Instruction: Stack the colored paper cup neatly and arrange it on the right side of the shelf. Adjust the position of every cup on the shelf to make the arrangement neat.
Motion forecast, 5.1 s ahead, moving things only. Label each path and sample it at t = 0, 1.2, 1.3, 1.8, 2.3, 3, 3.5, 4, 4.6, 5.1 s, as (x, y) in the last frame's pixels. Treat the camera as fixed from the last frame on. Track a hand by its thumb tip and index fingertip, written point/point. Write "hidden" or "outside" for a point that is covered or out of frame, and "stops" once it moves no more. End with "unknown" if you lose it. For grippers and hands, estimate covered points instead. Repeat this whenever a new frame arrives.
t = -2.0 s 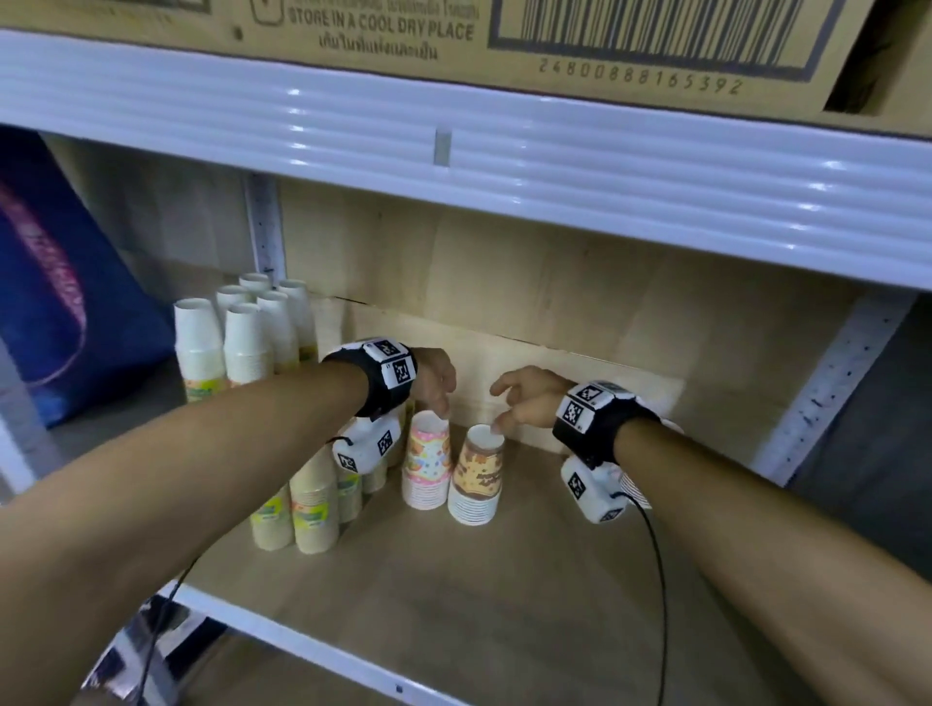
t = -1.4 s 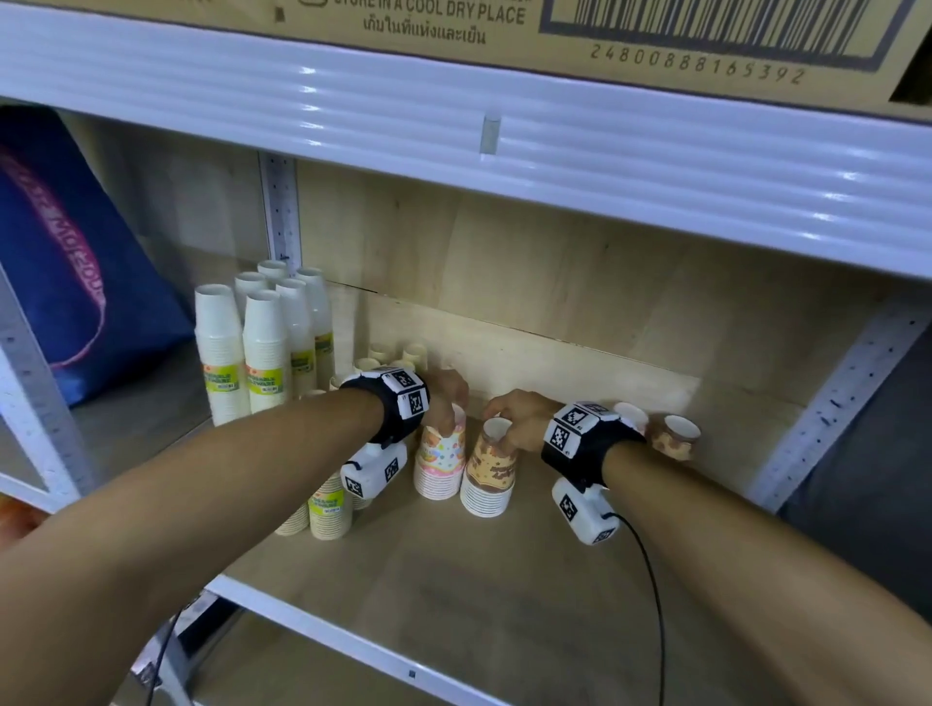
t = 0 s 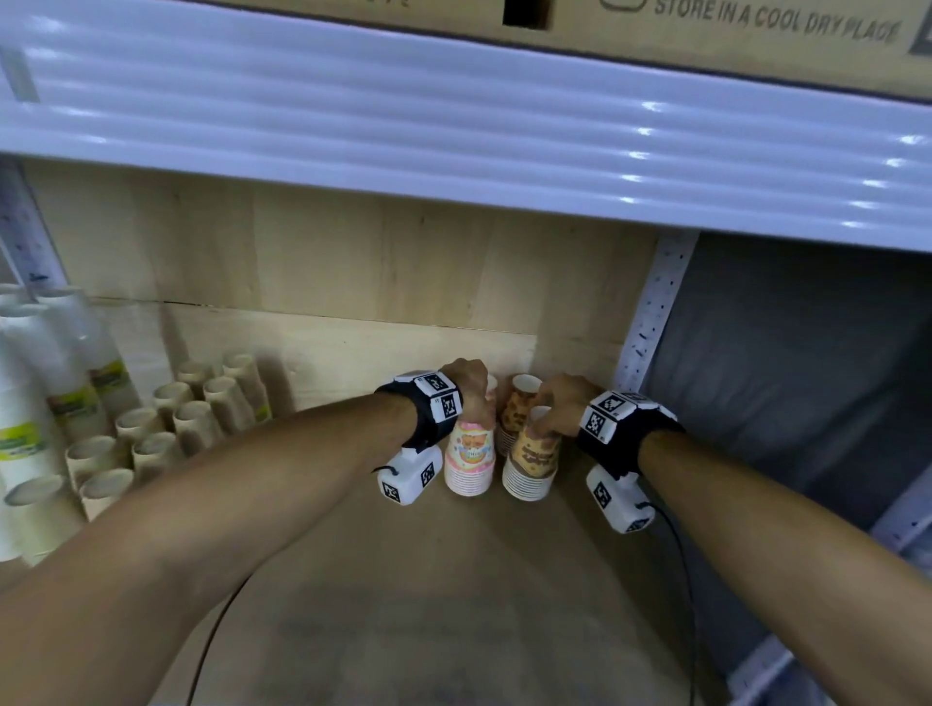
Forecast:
pink patterned paper cup stack: (470, 456) (476, 457) (474, 456) (412, 464) stops
brown patterned paper cup stack: (533, 456) (527, 454) (527, 454) (522, 466) (517, 477) stops
tan paper cup stack: (44, 517) (44, 517) (44, 517) (44, 517) (44, 517) (12, 591) (24, 595) (182, 487) (303, 399) (320, 391)
tan paper cup stack: (108, 495) (108, 495) (108, 495) (108, 495) (108, 495) (104, 567) (114, 575) (265, 483) (358, 410) (358, 394)
left hand: (491, 420)/(476, 387) (507, 417)/(486, 393) (499, 407)/(477, 383) (358, 384)/(353, 362) (102, 433)/(103, 418) (44, 523)/(76, 479) (67, 515)/(93, 486) (224, 425)/(238, 409) (322, 369)/(327, 359) (340, 361)/(343, 352)
right hand: (530, 427)/(538, 404) (525, 417)/(524, 409) (523, 406)/(530, 397) (387, 394)/(402, 369) (145, 438)/(153, 413) (66, 525)/(85, 502) (106, 518)/(117, 496) (267, 439)/(275, 410) (374, 381)/(375, 367) (382, 365)/(373, 357)

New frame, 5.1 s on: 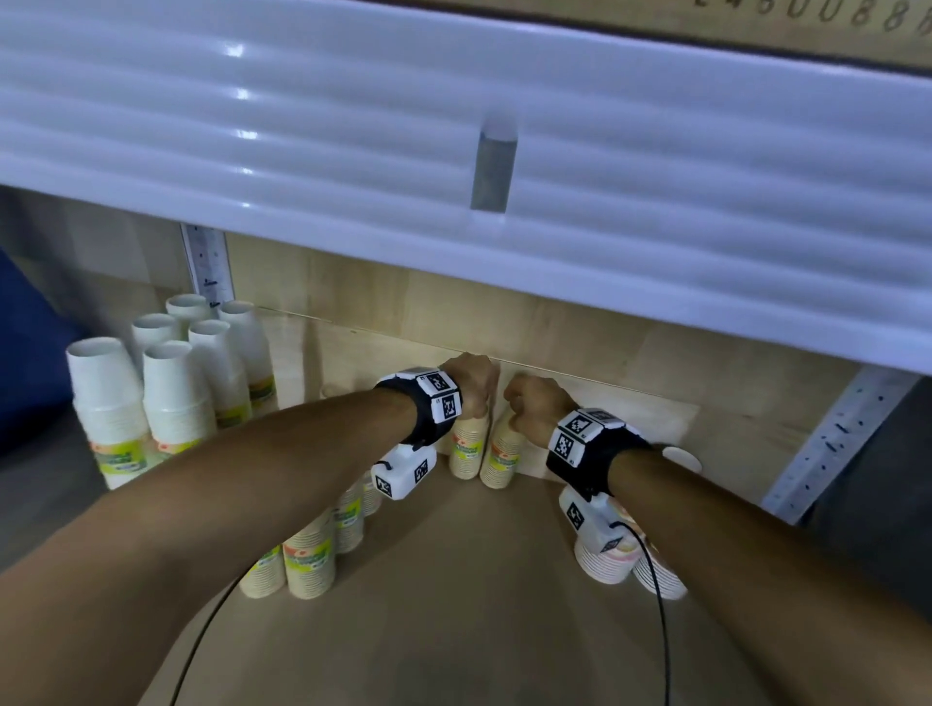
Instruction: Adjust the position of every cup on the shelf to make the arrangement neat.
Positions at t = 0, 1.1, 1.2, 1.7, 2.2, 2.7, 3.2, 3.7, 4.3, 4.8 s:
tan paper cup stack: (262, 571) (262, 571) (262, 571) (262, 571) (228, 565) (240, 572) (355, 558) (442, 495) (459, 464) (457, 468)
tan paper cup stack: (310, 553) (310, 553) (310, 553) (310, 553) (275, 581) (270, 602) (400, 575) (513, 526) (534, 469) (531, 459)
left hand: (478, 406)/(480, 395) (448, 386)/(449, 355) (429, 386)/(433, 357) (294, 437)/(291, 418) (264, 492)/(254, 481) (263, 509)/(278, 484) (378, 495)/(397, 474) (456, 451)/(467, 428) (474, 430)/(482, 410) (479, 432)/(481, 415)
right hand: (521, 415)/(510, 404) (478, 393)/(487, 368) (461, 397)/(464, 371) (298, 475)/(312, 451) (284, 511)/(288, 489) (292, 521)/(305, 508) (411, 498)/(420, 468) (515, 466)/(525, 450) (541, 435)/(548, 414) (541, 422)/(547, 411)

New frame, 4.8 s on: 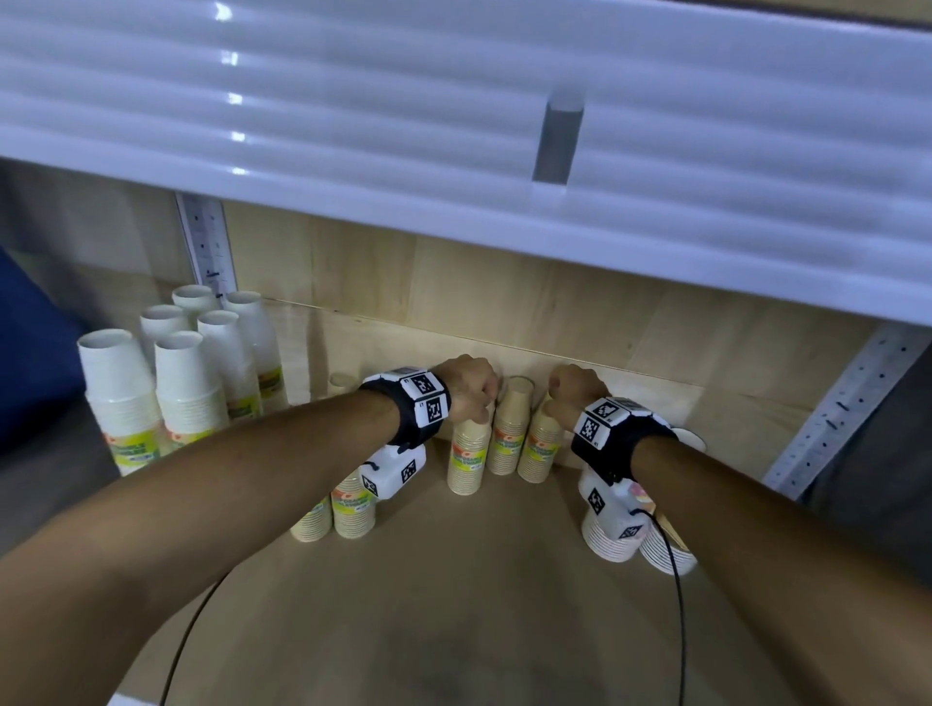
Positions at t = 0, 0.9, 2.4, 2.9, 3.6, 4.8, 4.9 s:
tan paper cup stack: (542, 441) (506, 490) stops
tan paper cup stack: (310, 520) (310, 520) (297, 504) (379, 497) (505, 470) (508, 462) (499, 474)
tan paper cup stack: (354, 505) (354, 505) (344, 498) (422, 515) (546, 485) (543, 472) (538, 492)
left hand: (487, 417)/(488, 400) (438, 382)/(438, 354) (313, 454)/(322, 428) (400, 448)/(413, 417) (518, 428)/(521, 409) (526, 407)/(512, 392) (512, 394)/(502, 374)
right hand: (547, 407)/(553, 395) (495, 381)/(506, 359) (339, 461)/(346, 440) (423, 464)/(423, 437) (555, 445)/(553, 426) (540, 401)/(545, 386) (529, 391)/(536, 374)

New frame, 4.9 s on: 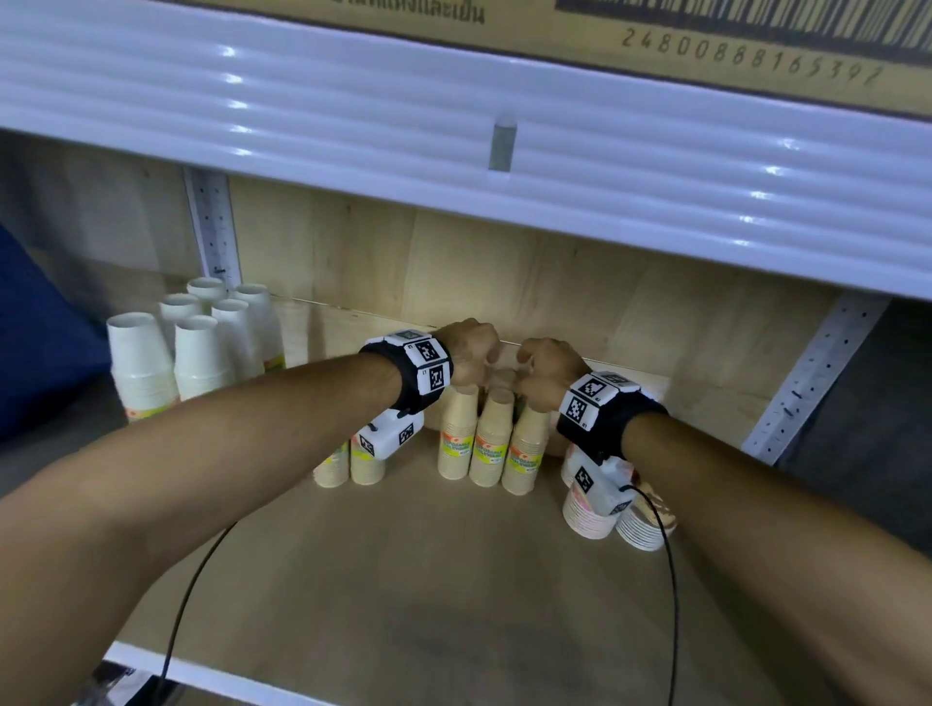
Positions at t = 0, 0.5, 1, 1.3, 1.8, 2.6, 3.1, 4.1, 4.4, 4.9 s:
tan paper cup stack: (331, 464) (331, 464) (312, 445) (313, 447) (321, 452) (435, 467) (451, 467) (446, 479) stops
tan paper cup stack: (367, 463) (367, 463) (348, 442) (349, 441) (354, 455) (470, 482) (487, 475) (471, 488) stops
tan paper cup stack: hidden hidden hidden hidden hidden (276, 416) (276, 416) (276, 416) (276, 416) (238, 398)
left hand: (498, 381)/(490, 364) (391, 356)/(392, 334) (344, 393)/(346, 374) (338, 404)/(342, 395) (345, 412)/(356, 394) (456, 425)/(465, 408) (470, 427)/(477, 412) (397, 366)/(397, 339) (363, 379)/(366, 343) (354, 382)/(357, 367)
right hand: (514, 378)/(520, 364) (415, 376)/(422, 354) (359, 398)/(359, 385) (356, 406)/(359, 391) (368, 418)/(366, 402) (475, 438)/(481, 426) (496, 434)/(497, 420) (421, 373)/(432, 351) (376, 383)/(385, 353) (362, 387)/(365, 376)

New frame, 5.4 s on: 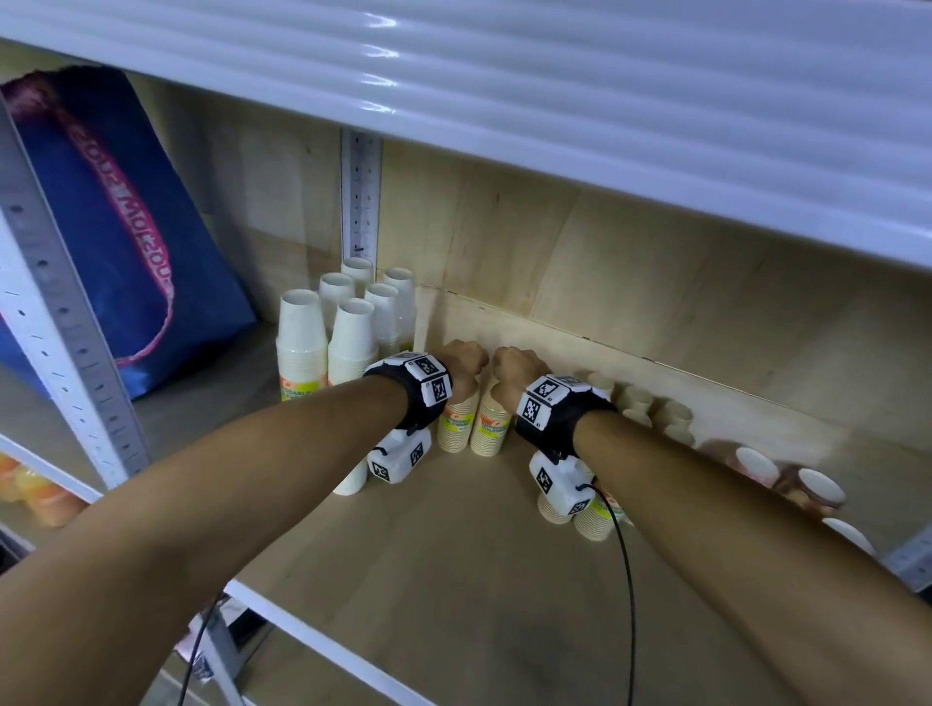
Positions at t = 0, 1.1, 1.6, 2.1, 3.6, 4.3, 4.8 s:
tan paper cup stack: (457, 419) (590, 557) (641, 556) (620, 538) (606, 529) stops
tan paper cup stack: (491, 421) (637, 554) (690, 553) (669, 527) (654, 526) stops
tall white paper cup stack: (301, 364) (301, 364) (301, 364) (301, 364) (301, 364) (292, 404) (344, 404)
tall white paper cup stack: (352, 357) (352, 357) (352, 357) (352, 357) (352, 357) (336, 406) (391, 408)
left hand: (471, 379)/(476, 368) (592, 482)/(606, 459) (646, 504)/(651, 487) (639, 498)/(647, 476) (333, 283)/(334, 263) (318, 315)/(322, 296) (373, 313)/(383, 295)
right hand: (497, 387)/(497, 376) (622, 477)/(623, 455) (693, 495)/(699, 491) (679, 477)/(678, 468) (357, 306)/(380, 288) (332, 327)/(357, 308) (388, 323)/(412, 306)

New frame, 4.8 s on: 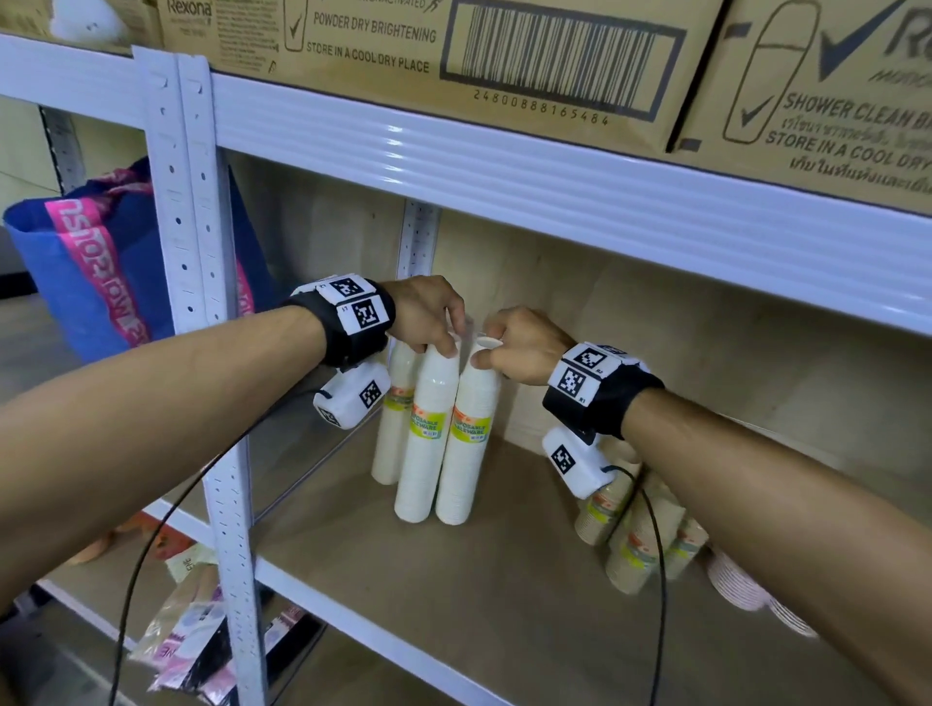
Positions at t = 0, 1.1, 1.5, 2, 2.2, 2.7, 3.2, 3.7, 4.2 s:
tall white paper cup stack: (427, 429) (539, 392) (541, 390) (552, 339) stops
tall white paper cup stack: (469, 432) (570, 402) (571, 401) (588, 354) stops
tall white paper cup stack: (396, 410) (396, 410) (396, 410) (396, 410) (396, 410) (396, 410) (400, 408) (406, 407) (473, 406)
tall white paper cup stack: (452, 401) (452, 401) (452, 401) (452, 401) (452, 401) (452, 401) (435, 409) (443, 415) (512, 415)
left hand: (456, 352)/(462, 337) (560, 346)/(570, 333) (562, 332)/(570, 316) (563, 294)/(561, 268) (535, 277)/(532, 256) (439, 295)/(431, 282) (425, 332)/(422, 316) (436, 341)/(436, 324) (504, 336)/(504, 320)
right hand: (471, 360)/(486, 347) (586, 354)/(595, 338) (588, 349)/(597, 332) (579, 322)/(594, 298) (548, 315)/(561, 289) (449, 327)/(468, 311) (430, 345)/(449, 338) (446, 354)/(462, 346) (515, 351)/(535, 342)

